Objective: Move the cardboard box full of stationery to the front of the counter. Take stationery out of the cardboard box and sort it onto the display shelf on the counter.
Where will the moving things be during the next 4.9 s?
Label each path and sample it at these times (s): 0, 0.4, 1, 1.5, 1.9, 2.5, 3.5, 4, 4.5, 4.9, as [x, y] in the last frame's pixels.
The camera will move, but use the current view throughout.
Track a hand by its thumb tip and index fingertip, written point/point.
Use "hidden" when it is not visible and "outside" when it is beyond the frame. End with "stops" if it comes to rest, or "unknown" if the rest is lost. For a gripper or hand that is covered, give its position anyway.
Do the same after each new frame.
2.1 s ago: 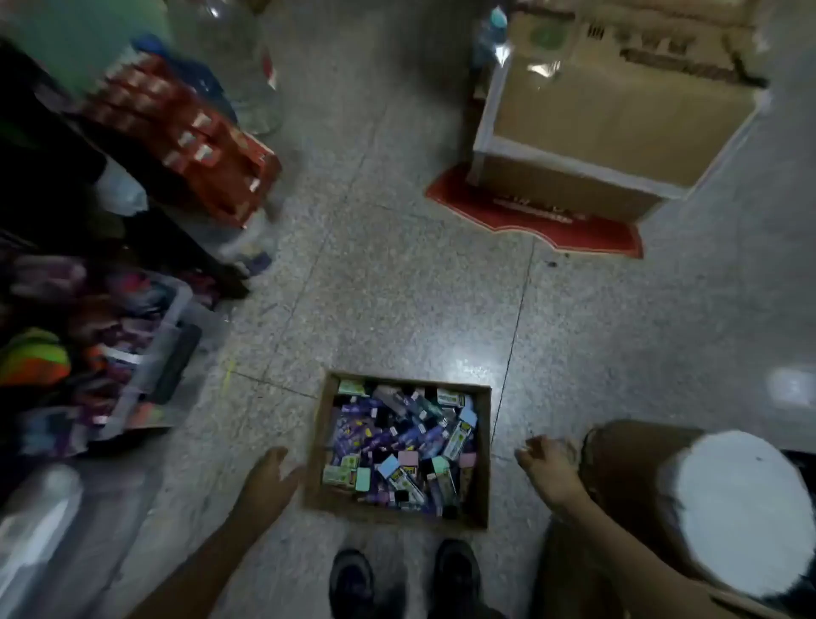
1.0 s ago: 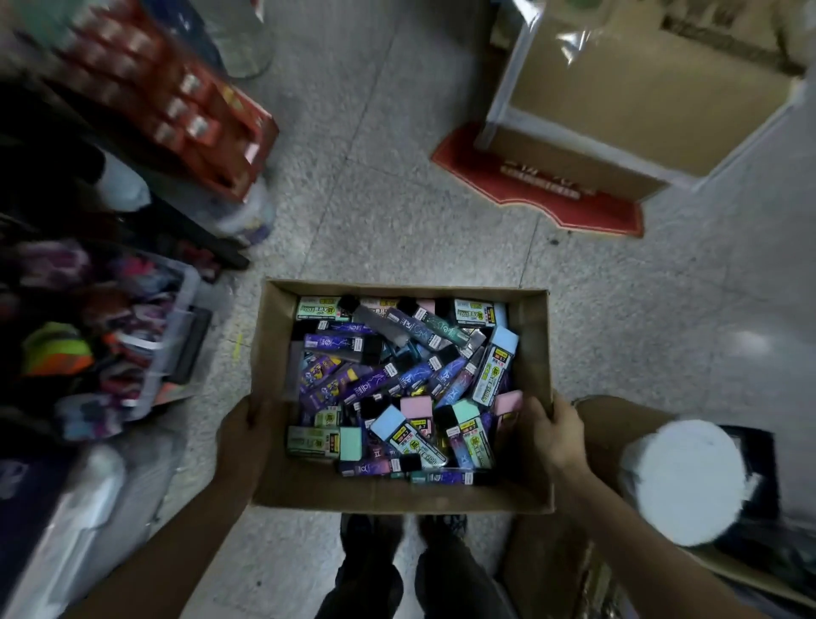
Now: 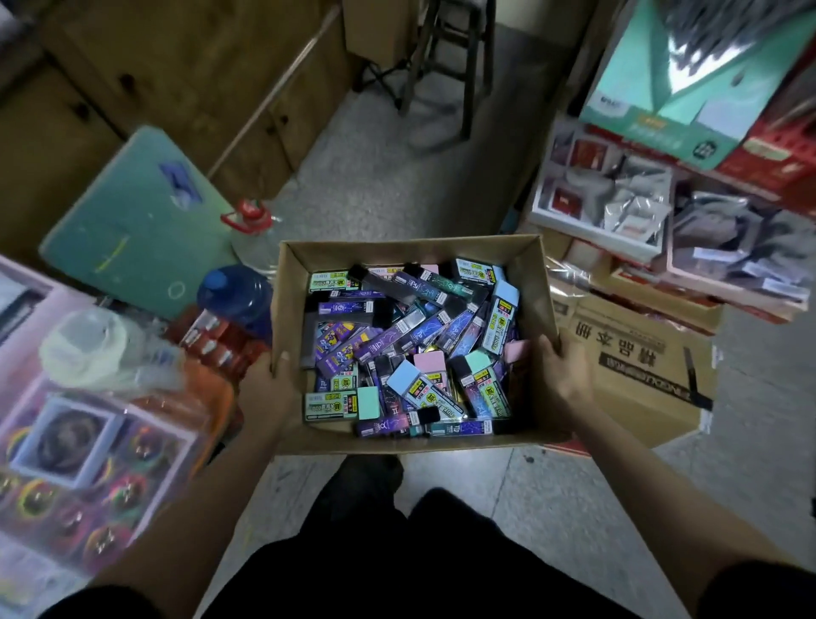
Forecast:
open cardboard box of stationery: [418, 345] [408, 167] outside outside outside outside outside outside stops
wide lead case with light blue cap: [500, 318] [500, 318] [500, 318] [500, 318] [500, 318] [500, 318] [500, 318] [419, 26] outside outside
left hand: [282, 350]/[282, 364] [290, 161]/[291, 183] outside outside outside outside outside outside outside outside
right hand: [542, 336]/[540, 343] [516, 170]/[517, 179] outside/[497, 2] outside outside outside outside outside outside outside

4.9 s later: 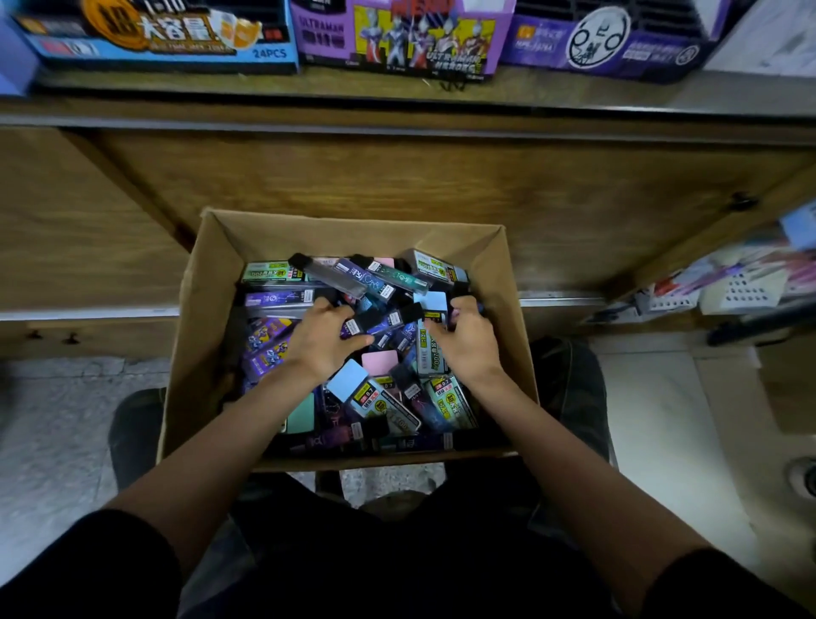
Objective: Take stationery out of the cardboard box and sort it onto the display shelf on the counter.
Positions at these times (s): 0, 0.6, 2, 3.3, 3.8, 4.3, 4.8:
wide lead case with light blue cap: [431, 332] [423, 326] [376, 17] outside outside outside outside
slim blue-pink lead tube with black cap: hidden hidden [303, 167] outside outside outside outside
slim blue lead tube with black cap: hidden [348, 266] [318, 78] outside outside outside outside
slim purple lead tube with black cap: [358, 324] [324, 295] [266, 169] outside outside [97, 12] outside
left hand: [370, 334]/[351, 309] [345, 300]/[330, 299] [331, 151]/[323, 145] outside outside outside outside
right hand: [427, 321]/[448, 312] [403, 307]/[446, 301] [387, 54]/[364, 19] outside outside outside outside

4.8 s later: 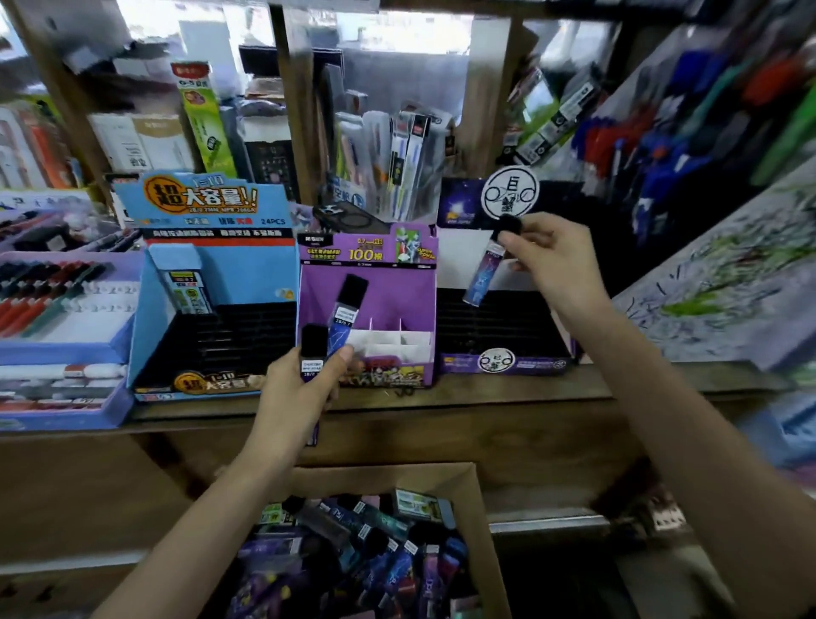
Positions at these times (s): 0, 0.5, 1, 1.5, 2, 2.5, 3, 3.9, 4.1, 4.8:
slim blue-pink lead tube with black cap: [490, 262] [451, 255] [448, 261] [449, 276] stops
slim blue lead tube with black cap: [344, 315] [349, 319] [347, 320] [371, 324] [461, 303] [477, 267] [466, 277] stops
slim purple lead tube with black cap: [311, 376] [316, 378] [317, 380] [340, 384] [425, 358] [403, 344] [395, 374] [519, 259] [493, 273] [485, 281]
left hand: [347, 344]/[344, 368] [350, 347]/[358, 358] [349, 350]/[357, 355] [374, 355]/[381, 363] [462, 337]/[463, 341] [424, 342]/[413, 351] [406, 343]/[412, 340] [441, 357]/[414, 325] [421, 366]/[418, 343] [416, 355]/[412, 330]
right hand: [499, 237]/[498, 233] [459, 238]/[453, 233] [452, 249]/[465, 261] [468, 327]/[469, 308] [469, 301]/[467, 304] [487, 256]/[485, 256] [473, 270]/[472, 278] [539, 229]/[540, 230] [509, 248]/[508, 247] [498, 263]/[505, 263]

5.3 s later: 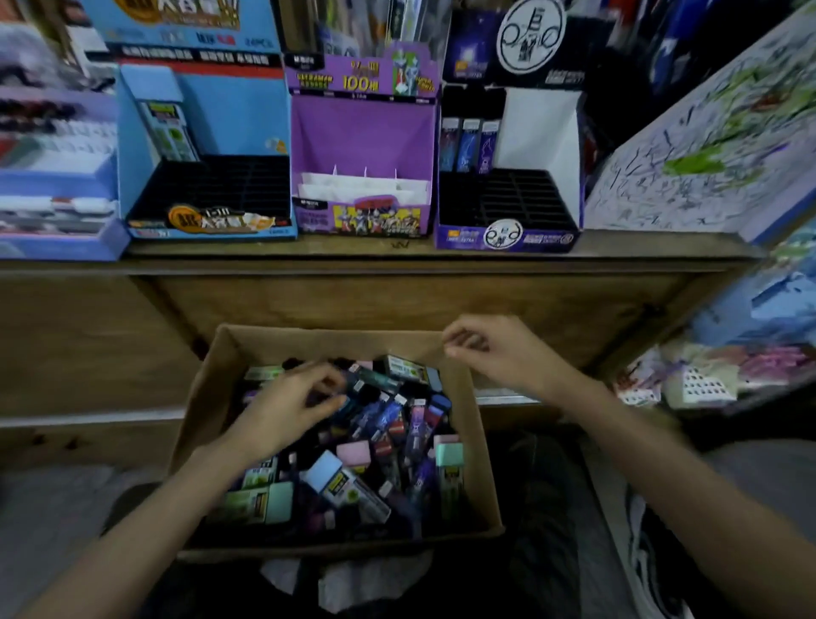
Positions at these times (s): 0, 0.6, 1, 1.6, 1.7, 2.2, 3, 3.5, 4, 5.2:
wide lead case with light blue cap: [347, 488] [347, 488] [347, 488] [350, 489] [349, 487] [323, 444] [340, 373] [326, 347] [313, 286] [347, 195]
slim pink-purple lead tube with black cap: hidden hidden hidden [414, 441] [414, 441] [397, 419] [370, 380] [359, 353] [362, 296] [512, 131]
blue Ultraman lead case with red label: hidden hidden hidden hidden hidden [384, 443] [351, 402] [340, 393] [334, 325] [368, 235]
slim dark indigo lead tube with black cap: hidden hidden hidden [307, 453] [303, 449] [291, 403] [330, 347] hidden hidden hidden
left hand: [346, 396]/[346, 383] [321, 460]/[292, 423] [325, 459]/[298, 430] [327, 458]/[306, 437] [323, 457]/[304, 434] [297, 410]/[293, 398] [333, 349]/[340, 353] [354, 350]/[354, 328] [349, 299]/[346, 264] [382, 206]/[375, 180]
right hand: [443, 352]/[434, 345] [397, 413]/[426, 388] [407, 419]/[414, 392] [411, 426]/[429, 396] [408, 429]/[427, 397] [393, 420]/[388, 408] [363, 369]/[359, 353] [354, 346]/[345, 334] [381, 254]/[370, 256] [526, 113]/[523, 107]

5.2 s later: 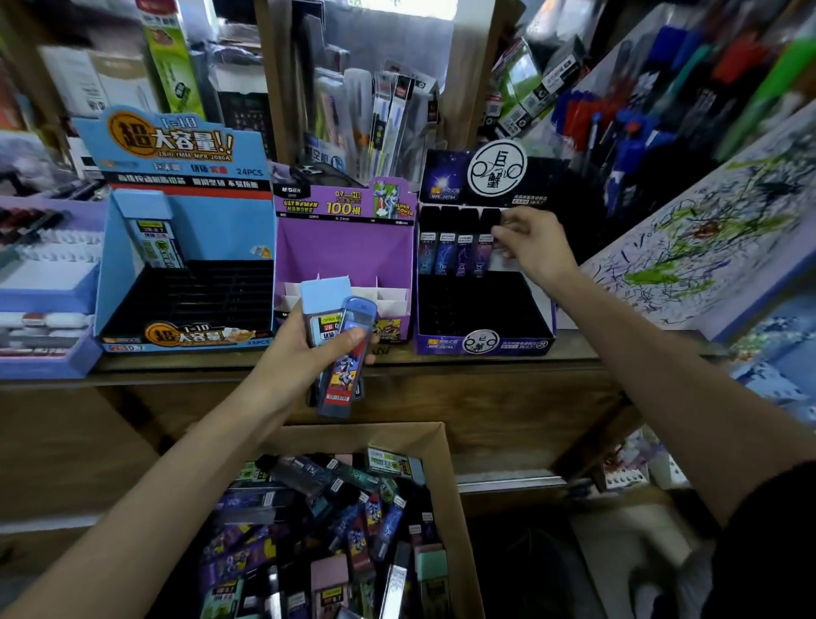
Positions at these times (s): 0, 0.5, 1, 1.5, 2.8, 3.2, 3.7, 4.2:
wide lead case with light blue cap: [326, 322] [324, 328] [312, 338] [205, 352] [166, 216] [155, 229] [161, 239] [152, 245]
blue Ultraman lead case with red label: [347, 357] [347, 361] [346, 338] [302, 233] hidden [296, 253] stops
slim dark indigo lead tube with black cap: hidden hidden [296, 389] hidden [49, 384] [56, 385] [62, 379] [233, 352]
left hand: [361, 331]/[355, 298] [359, 336]/[369, 314] [323, 309]/[339, 302] [196, 322]/[216, 316] [41, 326]/[48, 351] [48, 333]/[47, 348] [55, 328]/[62, 338] [245, 314]/[241, 314]
right hand: [495, 230]/[492, 223] [457, 245]/[450, 249] [369, 295]/[369, 292] [315, 207]/[317, 199] [145, 176]/[144, 163] [133, 192]/[131, 177] [139, 198]/[150, 192] [245, 305]/[238, 294]

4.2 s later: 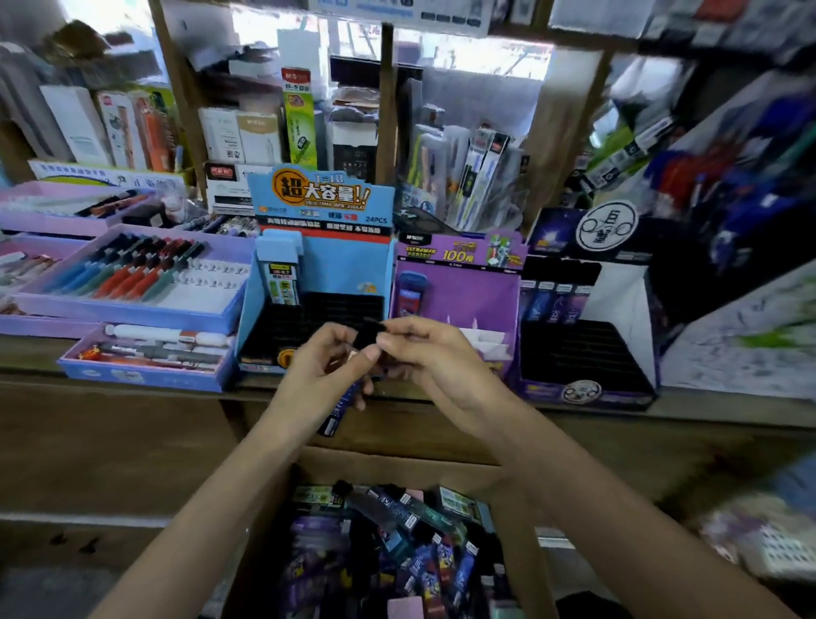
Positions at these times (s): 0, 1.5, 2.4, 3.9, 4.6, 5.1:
slim dark indigo lead tube with black cap: [348, 380] [594, 298] stops
slim bright blue lead tube with black cap: hidden hidden [458, 575] [449, 589] [453, 581] [426, 550]
Ultraman lead case with blue cap: hidden hidden hidden hidden [440, 550] [415, 516]
purple-teal lead tube and yellow-capped case bunch: hidden hidden hidden [364, 614] [390, 588] [395, 565]
left hand: [376, 349]/[367, 347] [480, 368]/[480, 344] [362, 613]/[345, 578] outside/[383, 602] [392, 558]/[387, 564] [406, 501]/[409, 504]
right hand: [376, 341]/[370, 329] [624, 287]/[629, 265] [462, 554]/[481, 531] [437, 573]/[447, 563] [443, 571]/[444, 555] [419, 528]/[416, 519]

